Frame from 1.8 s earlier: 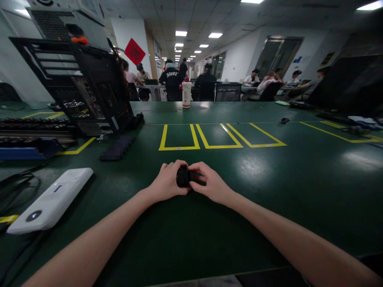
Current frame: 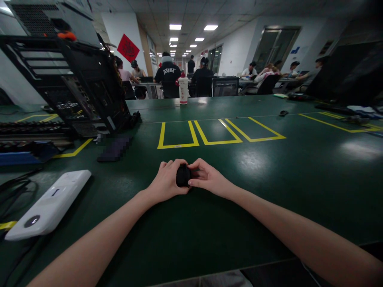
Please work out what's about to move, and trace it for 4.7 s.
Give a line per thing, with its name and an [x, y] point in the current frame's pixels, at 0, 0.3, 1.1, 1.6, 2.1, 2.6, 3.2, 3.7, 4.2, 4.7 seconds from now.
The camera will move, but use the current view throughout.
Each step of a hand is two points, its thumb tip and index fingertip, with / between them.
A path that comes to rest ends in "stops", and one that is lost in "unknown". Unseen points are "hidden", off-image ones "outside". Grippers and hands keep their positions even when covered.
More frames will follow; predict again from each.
right hand: [196, 182]/[194, 170] [194, 175]/[192, 169] [194, 176]/[192, 169] [196, 177]/[194, 170] [197, 184]/[194, 170] [196, 180]/[192, 170] [194, 179]/[192, 170] [196, 178]/[194, 171] [196, 184]/[194, 170] [195, 174]/[193, 167]

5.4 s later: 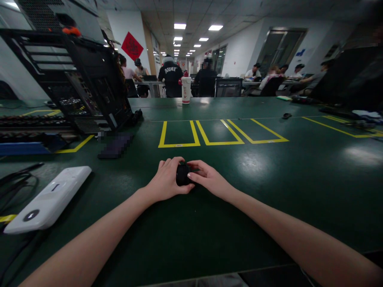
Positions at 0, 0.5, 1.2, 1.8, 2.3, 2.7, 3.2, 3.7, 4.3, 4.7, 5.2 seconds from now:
right hand: [195, 176]/[192, 166] [195, 178]/[194, 168] [196, 177]/[193, 166] [196, 179]/[194, 167] [196, 178]/[194, 167] [197, 178]/[196, 170] [197, 184]/[195, 169] [196, 182]/[194, 169] [196, 181]/[193, 169] [196, 176]/[192, 165] [196, 176]/[194, 166]

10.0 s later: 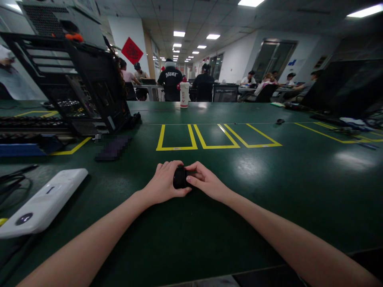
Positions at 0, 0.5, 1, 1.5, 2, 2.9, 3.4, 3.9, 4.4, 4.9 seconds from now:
right hand: [193, 180]/[190, 171] [192, 184]/[190, 171] [192, 180]/[189, 171] [192, 179]/[189, 169] [197, 178]/[196, 165] [191, 180]/[189, 173] [191, 182]/[190, 172] [192, 181]/[189, 172] [192, 179]/[189, 170] [193, 177]/[190, 173]

